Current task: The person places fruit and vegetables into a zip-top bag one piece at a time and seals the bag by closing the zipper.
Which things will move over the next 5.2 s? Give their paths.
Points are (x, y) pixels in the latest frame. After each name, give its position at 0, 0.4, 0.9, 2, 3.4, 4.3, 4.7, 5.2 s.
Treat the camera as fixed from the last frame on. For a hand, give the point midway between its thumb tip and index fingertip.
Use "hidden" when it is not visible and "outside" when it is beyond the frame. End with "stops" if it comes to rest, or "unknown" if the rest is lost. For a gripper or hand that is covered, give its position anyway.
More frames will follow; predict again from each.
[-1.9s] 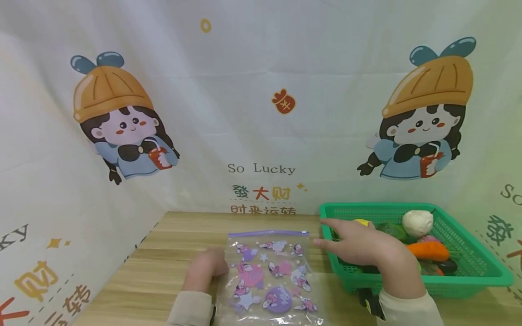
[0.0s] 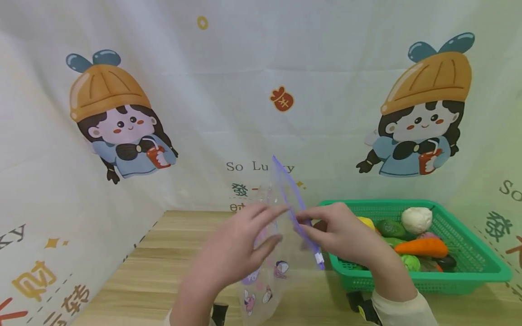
clear zip-top bag with purple zipper: (276, 244) (275, 261) (279, 262) (287, 263) (277, 266) (273, 269) (276, 270) (279, 271)
orange carrot: (423, 247) (423, 247) (423, 247) (423, 247) (417, 246) (411, 214) (388, 187) (346, 190)
left hand: (275, 215) (273, 238) (239, 234) (258, 242) (262, 223) (263, 226) (265, 228) (267, 232)
right hand: (286, 222) (287, 234) (321, 228) (311, 220) (385, 241) (397, 204) (383, 174) (352, 175)

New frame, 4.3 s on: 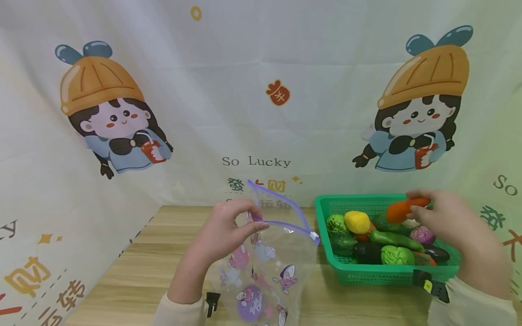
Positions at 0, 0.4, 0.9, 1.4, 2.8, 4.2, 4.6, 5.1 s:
clear zip-top bag with purple zipper: (268, 264) (271, 265) (273, 267) (278, 267) (297, 250) (292, 248) stops
orange carrot: (406, 209) (383, 183) (341, 186) (314, 231) (298, 278) (297, 273) stops
left hand: (259, 221) (260, 223) (263, 227) (267, 232) (253, 214) (255, 209) stops
right hand: (392, 199) (378, 169) (347, 170) (303, 194) (311, 186) (316, 199) (358, 224) unknown

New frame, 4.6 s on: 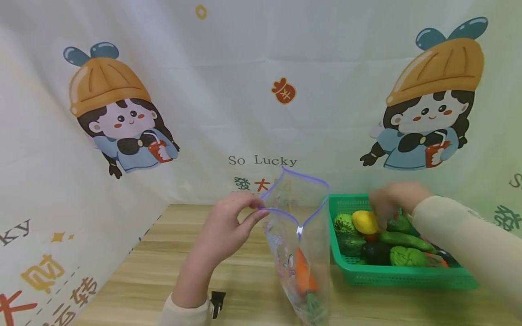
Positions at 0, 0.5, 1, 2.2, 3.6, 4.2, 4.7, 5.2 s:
green chili pepper: (405, 240) hidden hidden (309, 204) (292, 297) (291, 294) (294, 295) (294, 297)
yellow lemon: (365, 222) (365, 222) (365, 222) (365, 222) (365, 222) (365, 222) (365, 222) (373, 233)

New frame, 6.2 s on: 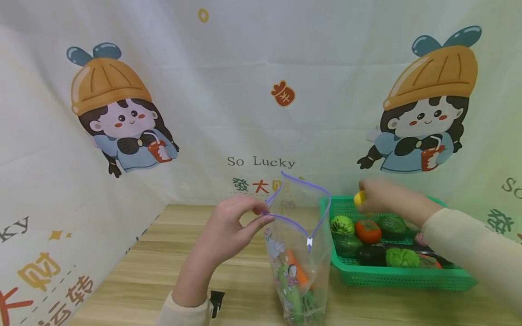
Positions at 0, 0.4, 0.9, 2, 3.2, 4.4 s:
yellow lemon: (359, 204) (342, 168) (335, 168) (296, 220) (309, 284) (309, 286)

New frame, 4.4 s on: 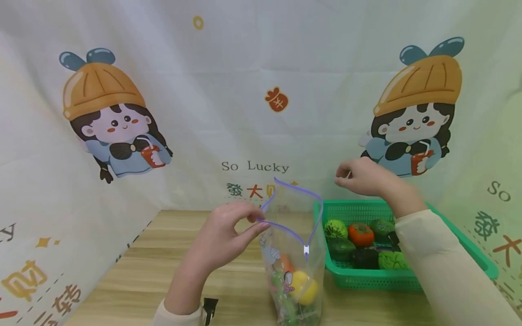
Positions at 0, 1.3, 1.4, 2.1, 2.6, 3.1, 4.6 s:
yellow lemon: (303, 288) (301, 288) (301, 288) (299, 288) (300, 290) (301, 291) (301, 306)
orange-red persimmon: (360, 235) (362, 236) (362, 235) (344, 199) (339, 203) (300, 205) (284, 281)
right hand: (324, 181) (343, 231) (341, 229) (329, 195) (323, 201) (290, 202) (294, 214)

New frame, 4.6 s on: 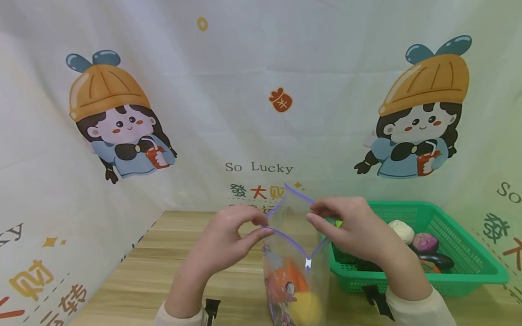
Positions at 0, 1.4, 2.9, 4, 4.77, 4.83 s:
yellow lemon: (305, 308) (295, 304) (299, 309) stops
left hand: (264, 227) (249, 213) (257, 222) (259, 222) stops
right hand: (298, 214) (305, 222) (301, 237) (300, 237) (302, 223) (304, 219)

